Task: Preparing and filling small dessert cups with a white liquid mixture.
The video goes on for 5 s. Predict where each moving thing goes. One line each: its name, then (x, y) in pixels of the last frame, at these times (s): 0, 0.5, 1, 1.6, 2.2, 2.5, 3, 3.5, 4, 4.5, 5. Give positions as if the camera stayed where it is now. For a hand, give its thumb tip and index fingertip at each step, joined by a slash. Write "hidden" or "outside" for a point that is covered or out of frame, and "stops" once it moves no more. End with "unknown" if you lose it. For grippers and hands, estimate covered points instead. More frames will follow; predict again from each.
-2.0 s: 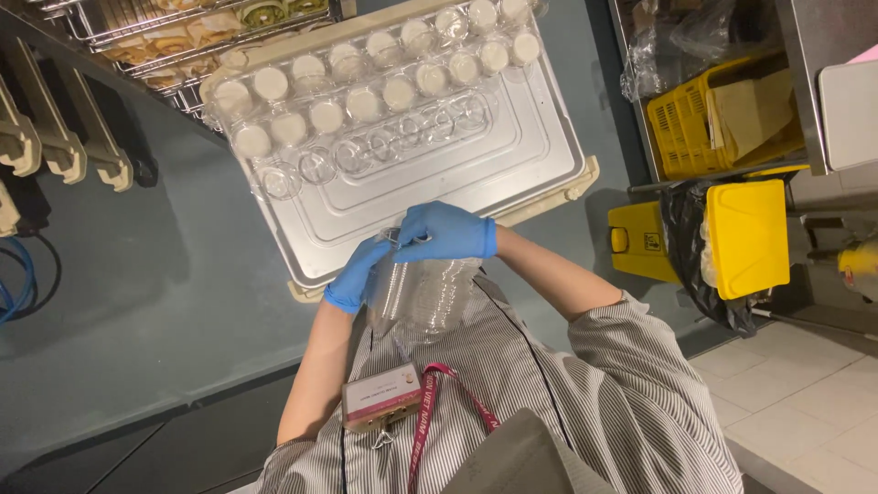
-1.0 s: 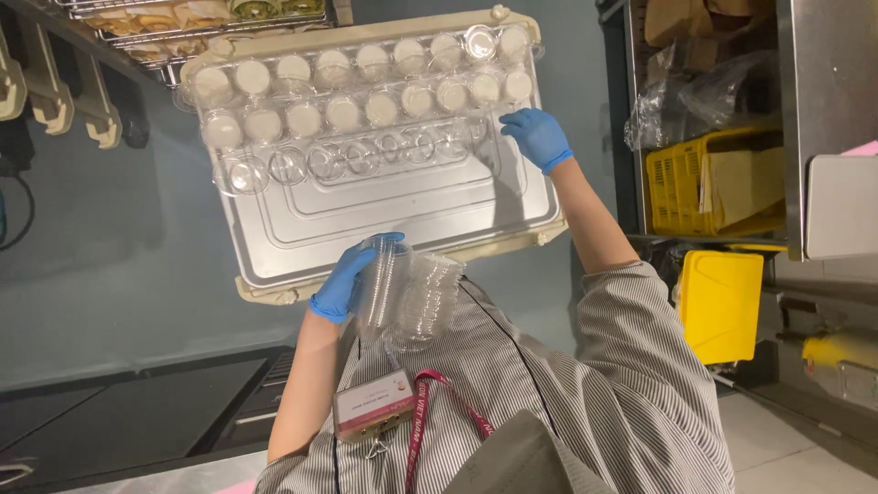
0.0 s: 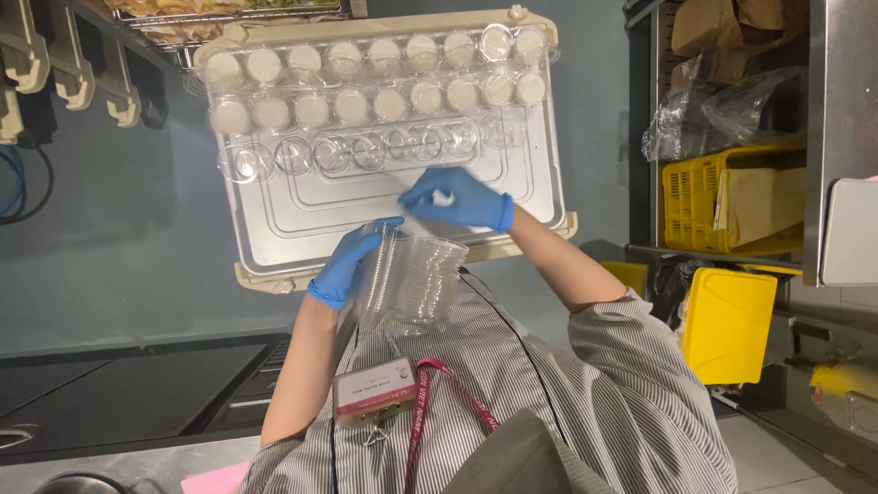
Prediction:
stacks of clear cups in plastic sleeve: (409, 279) (408, 282) (406, 287) (439, 289) (417, 315) (343, 364) (270, 431) (185, 425) outside outside outside
small clear plastic cup: hidden (406, 217) (560, 119) (531, 126) (515, 124) stops
translucent plastic measuring jug: hidden hidden hidden hidden outside outside outside outside outside outside (219, 479)
left hand: (379, 236)/(398, 224) (384, 239)/(400, 227) (376, 242)/(398, 229) (415, 241)/(430, 230) (371, 284)/(388, 270) (270, 387)/(279, 359) outside outside outside outside outside
right hand: (417, 214)/(405, 204) (421, 218)/(416, 218) (568, 130)/(562, 122) (556, 138)/(541, 136) (536, 136)/(527, 143) (340, 377)/(302, 333) (218, 455)/(220, 437) (108, 464)/(111, 464) outside outside (237, 488)/(236, 476)

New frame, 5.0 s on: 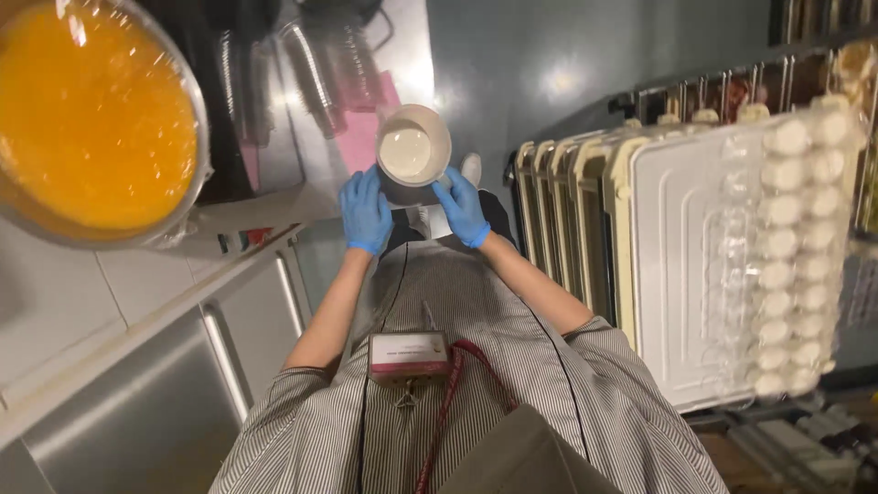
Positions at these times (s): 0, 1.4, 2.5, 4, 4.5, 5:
translucent plastic measuring jug: (413, 145) (736, 211) (732, 191) (737, 190) (731, 195) (730, 230)
left hand: (383, 197)/(376, 173) (718, 163)/(764, 129) (719, 165)/(765, 140) (717, 167)/(764, 133) (717, 163)/(764, 134) (719, 182)/(777, 149)
right hand: (435, 184)/(435, 174) (753, 234)/(735, 238) (768, 192)/(753, 203) (774, 191)/(753, 204) (764, 198)/(741, 207) (753, 245)/(732, 246)

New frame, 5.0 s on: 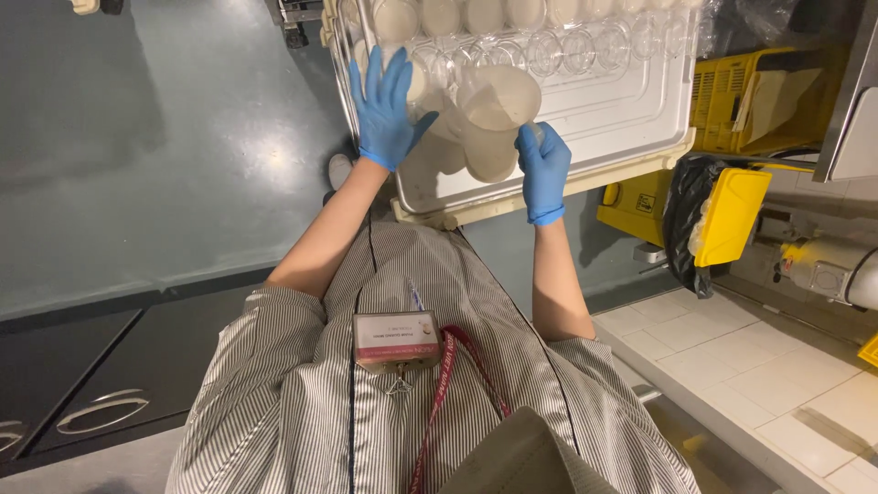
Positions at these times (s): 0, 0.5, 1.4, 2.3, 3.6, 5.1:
translucent plastic measuring jug: (497, 117) (502, 117) (497, 113) (499, 111) (520, 101) (543, 105)
left hand: (437, 111)/(406, 62) (457, 101)/(440, 47) (459, 97)/(439, 48) (457, 97)/(436, 44) (460, 103)/(439, 60) (494, 143)/(495, 98)
right hand: (523, 130)/(519, 144) (517, 120)/(520, 135) (507, 112)/(516, 131) (507, 108)/(516, 127) (559, 113)/(552, 132) (565, 95)/(568, 116)

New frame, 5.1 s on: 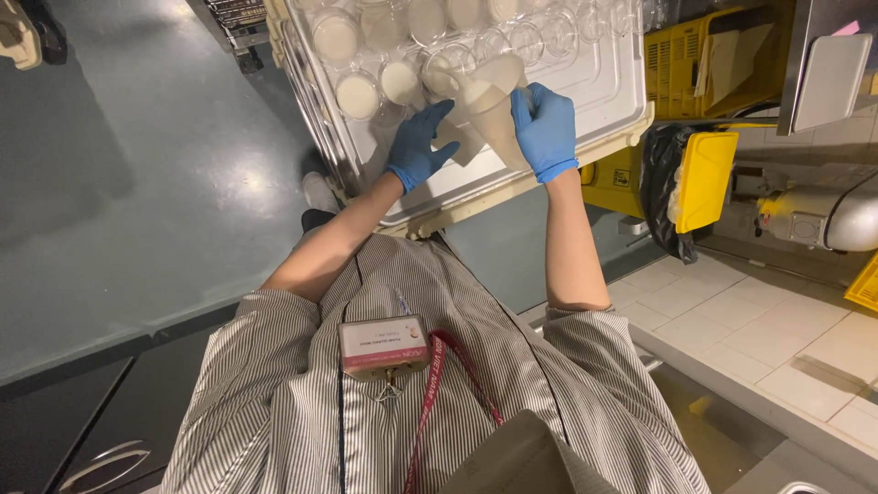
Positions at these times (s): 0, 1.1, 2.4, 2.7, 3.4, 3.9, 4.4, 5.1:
translucent plastic measuring jug: (497, 104) (497, 103) (516, 104) (544, 98) (536, 91) stops
left hand: (457, 146)/(451, 102) (453, 140)/(448, 89) (456, 150)/(460, 121) (478, 149)/(474, 105) (487, 133)/(477, 85) (486, 131)/(475, 84) (476, 172)/(476, 167) (474, 169)/(473, 166)
right hand: (516, 92)/(523, 111) (514, 91)/(525, 111) (561, 97)/(553, 118) (580, 88)/(571, 110) (554, 78)/(555, 97) (553, 80)/(556, 96) (547, 74)/(552, 92) (547, 71)/(550, 88)

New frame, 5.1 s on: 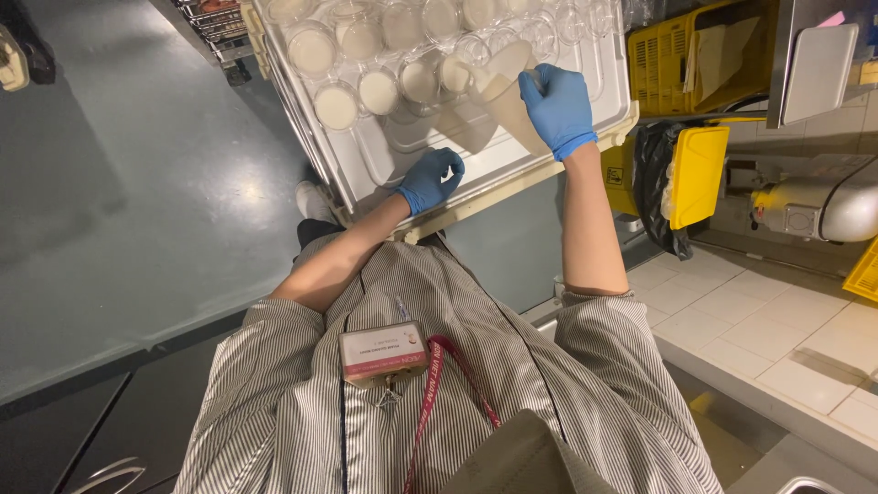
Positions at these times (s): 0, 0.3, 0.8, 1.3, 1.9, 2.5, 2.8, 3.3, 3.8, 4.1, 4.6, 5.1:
translucent plastic measuring jug: (512, 92) (513, 96) (546, 79) (545, 80) (539, 73) (537, 65) (538, 60) (556, 52) (537, 59) (556, 76) (456, 203) outside
left hand: (459, 174)/(458, 172) (459, 174)/(458, 172) (467, 167)/(468, 157) (468, 163)/(469, 158) (467, 164)/(469, 156) (483, 161)/(482, 137) (481, 161)/(481, 138) (481, 164)/(481, 142) (480, 160)/(478, 141) (476, 155)/(475, 145) (503, 282)/(482, 281) (430, 477)/(438, 464)
right hand: (524, 75)/(529, 92) (535, 79)/(536, 100) (596, 83)/(587, 98) (564, 68)/(564, 88) (550, 64)/(557, 77) (539, 63)/(556, 75) (536, 63)/(555, 74) (524, 73)/(539, 74) (545, 68)/(557, 75) (585, 53)/(579, 72) (495, 229)/(492, 232) (454, 472)/(441, 493)

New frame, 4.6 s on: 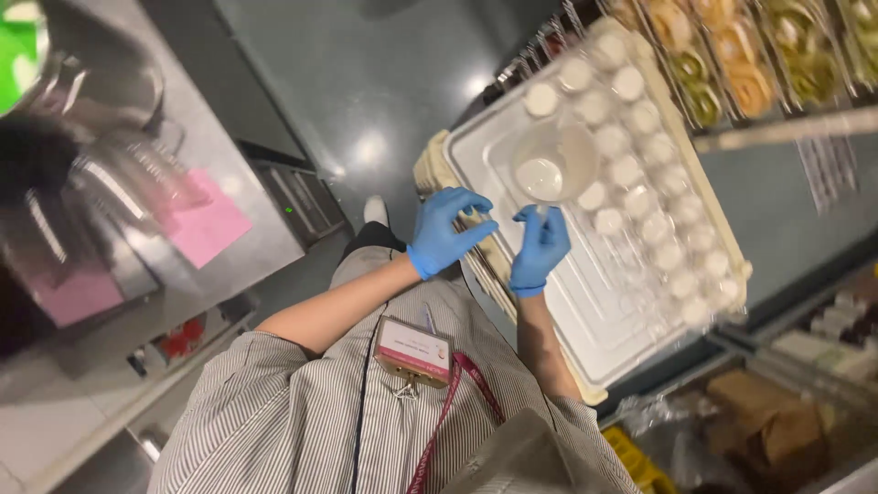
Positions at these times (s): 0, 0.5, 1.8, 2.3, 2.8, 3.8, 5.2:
translucent plastic measuring jug: (553, 162) (194, 168) outside outside outside outside outside
green plastic scoop: (14, 58) (14, 58) (16, 62) outside outside outside outside
left hand: (493, 225)/(486, 208) (223, 224)/(233, 239) (28, 227)/(54, 242) outside/(6, 232) outside outside outside
right hand: (533, 211)/(525, 215) (238, 247)/(218, 225) (54, 24)/(55, 17) (18, 28)/(24, 6) outside outside outside

